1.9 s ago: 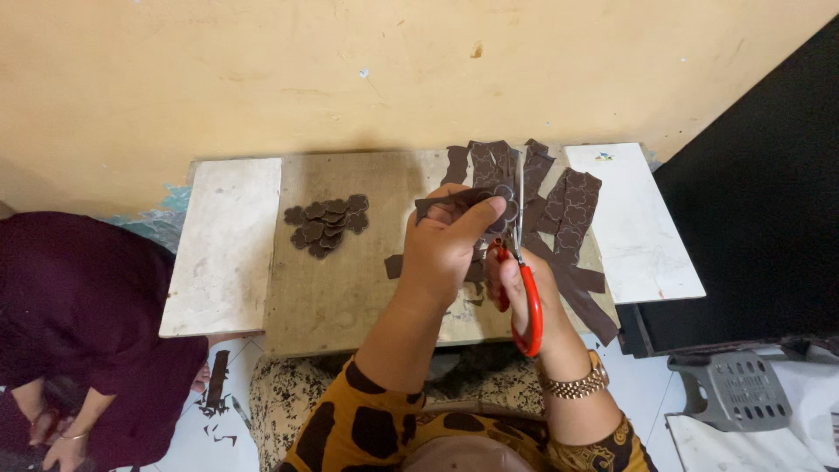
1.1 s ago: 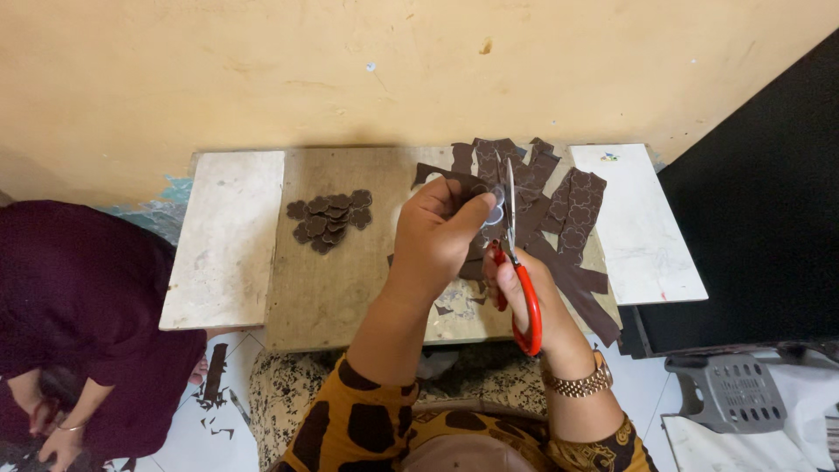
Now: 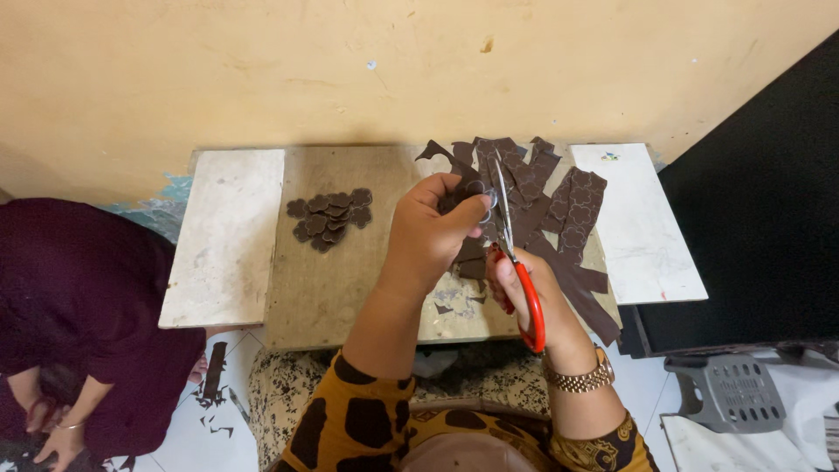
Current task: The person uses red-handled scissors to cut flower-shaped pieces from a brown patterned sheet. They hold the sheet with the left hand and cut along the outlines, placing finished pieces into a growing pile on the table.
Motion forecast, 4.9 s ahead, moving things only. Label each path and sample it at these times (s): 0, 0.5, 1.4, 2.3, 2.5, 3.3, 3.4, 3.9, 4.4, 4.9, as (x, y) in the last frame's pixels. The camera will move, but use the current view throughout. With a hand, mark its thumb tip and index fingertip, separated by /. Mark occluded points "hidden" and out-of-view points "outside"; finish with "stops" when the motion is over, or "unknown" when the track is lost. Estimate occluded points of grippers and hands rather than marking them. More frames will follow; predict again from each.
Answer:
brown flower-shaped piece: (477, 198) (488, 184) (485, 184) (485, 182) (487, 181) (479, 177) (478, 177) (484, 184) (482, 185) (491, 203)
left hand: (484, 199)/(481, 195) (494, 196)/(484, 176) (494, 197)/(494, 201) (486, 195)/(486, 203) (488, 196)/(490, 202) (477, 193)/(476, 201) (477, 191)/(477, 198) (485, 199)/(482, 210) (480, 201)/(481, 204) (499, 213)/(498, 211)
right hand: (504, 262)/(499, 287) (506, 253)/(499, 281) (504, 255)/(496, 282) (503, 261)/(481, 273) (502, 256)/(490, 278) (502, 264)/(507, 290) (500, 263)/(504, 289) (510, 267)/(499, 291) stops

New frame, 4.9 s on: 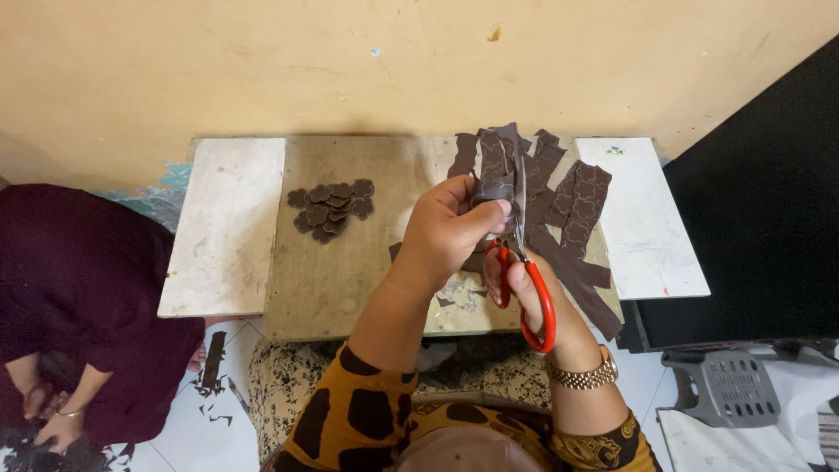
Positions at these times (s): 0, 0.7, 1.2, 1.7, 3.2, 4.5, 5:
brown flower-shaped piece: (494, 195) (505, 191) (499, 190) (488, 195) (483, 190) (487, 180) (481, 180)
left hand: (502, 206)/(501, 204) (512, 205)/(504, 203) (502, 188)/(503, 190) (488, 192)/(490, 191) (487, 196)/(486, 203) (493, 193)/(495, 197) (487, 195)/(491, 196)
right hand: (518, 267)/(497, 288) (514, 248)/(498, 269) (512, 250)/(500, 277) (504, 255)/(498, 280) (503, 255)/(493, 281) (503, 254)/(495, 277) (501, 262)/(494, 285)

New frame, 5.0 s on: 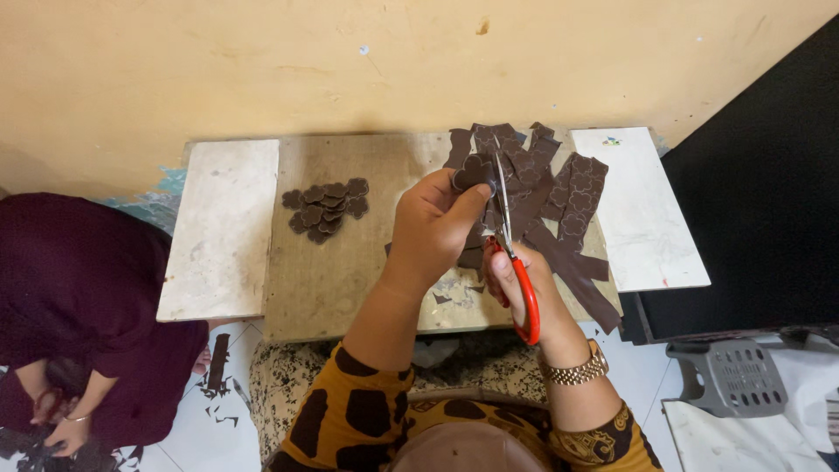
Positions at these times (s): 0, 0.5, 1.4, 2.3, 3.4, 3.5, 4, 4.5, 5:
brown flower-shaped piece: (476, 176) (475, 183) (484, 188) (489, 189) (470, 189) (468, 185) (482, 189) stops
left hand: (482, 191)/(486, 191) (483, 199)/(479, 207) (488, 197)/(487, 192) (490, 197)/(489, 192) (474, 188)/(478, 185) (470, 188)/(474, 184) (487, 190)/(484, 198) (487, 189)/(486, 197) (488, 188)/(491, 194)

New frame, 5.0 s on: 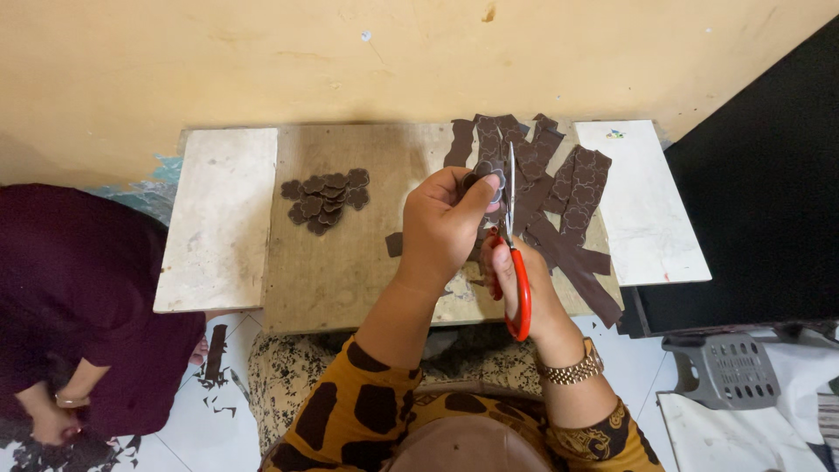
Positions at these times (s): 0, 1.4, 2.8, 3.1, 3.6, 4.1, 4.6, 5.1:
brown flower-shaped piece: (488, 180) (485, 182) (479, 172) (472, 174) (473, 174) (477, 181) (473, 180) (486, 185)
left hand: (490, 180)/(493, 186) (486, 186)/(489, 195) (484, 184)/(485, 187) (478, 186)/(479, 191) (471, 186)/(471, 195) (478, 192)/(481, 196) (480, 187)/(476, 181) (489, 190)/(488, 185)
right hand: (501, 247)/(491, 270) (503, 250)/(493, 270) (500, 249)/(494, 272) (499, 255)/(505, 280) (493, 257)/(504, 283) (503, 262)/(498, 282) (499, 265)/(496, 283) (511, 261)/(493, 279)

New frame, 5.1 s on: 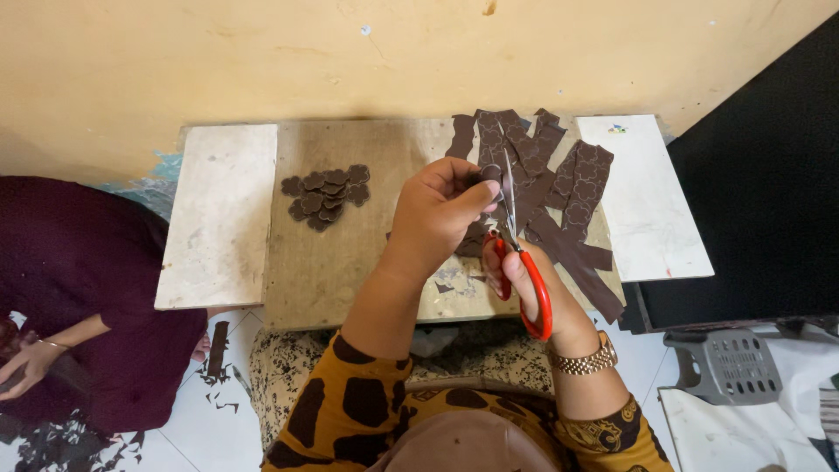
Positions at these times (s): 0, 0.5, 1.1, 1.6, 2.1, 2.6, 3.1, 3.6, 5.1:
red-handled scissors: (513, 243) (515, 242) (521, 240) (523, 238) (524, 237) (519, 239) (515, 239) (545, 242) (557, 252)
brown flower-shaped piece: (488, 181) (494, 184) (500, 193) (505, 193) (510, 194) (494, 193) (479, 192) (396, 202) (330, 182)
left hand: (491, 186)/(489, 181) (496, 189)/(492, 183) (499, 195)/(497, 192) (508, 198)/(501, 200) (512, 198)/(504, 201) (491, 186)/(485, 189) (480, 185)/(477, 185) (402, 203)/(394, 189) (438, 225)/(434, 205)
right hand: (512, 257)/(494, 276) (513, 259)/(488, 267) (521, 256)/(496, 271) (520, 248)/(498, 266) (515, 241)/(498, 259) (509, 246)/(504, 270) (508, 246)/(504, 276) (519, 241)/(516, 254) (545, 234)/(535, 250)

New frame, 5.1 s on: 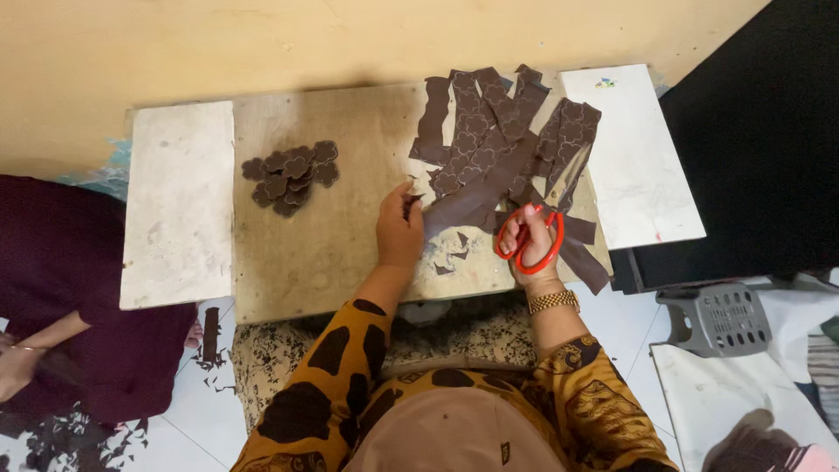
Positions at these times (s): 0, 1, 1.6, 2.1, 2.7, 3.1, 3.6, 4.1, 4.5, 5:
red-handled scissors: (544, 220) (526, 196) (603, 145) (634, 151) (694, 81) (625, 127) (586, 150) (529, 204) (523, 210) (525, 212)
brown strip with flower outlines: (468, 160) (457, 179) (529, 166) (540, 166) (490, 62) (444, 134) (467, 185) (461, 193) (464, 201) (471, 206)
left hand: (419, 200)/(413, 178) (429, 205)/(429, 189) (462, 195)/(464, 179) (494, 239)/(461, 188) (491, 100)/(509, 70) (491, 136)/(501, 100) (493, 154)/(493, 156) (488, 141)/(492, 153) (493, 151)/(494, 164) (497, 150)/(495, 170)
right hand: (531, 202)/(521, 219) (506, 207)/(527, 206) (549, 153)/(568, 158) (568, 154)/(594, 159) (594, 63)/(631, 82) (535, 125)/(568, 133) (511, 161)/(537, 162) (493, 229)/(493, 224) (513, 229)/(484, 225) (515, 228)/(492, 232)

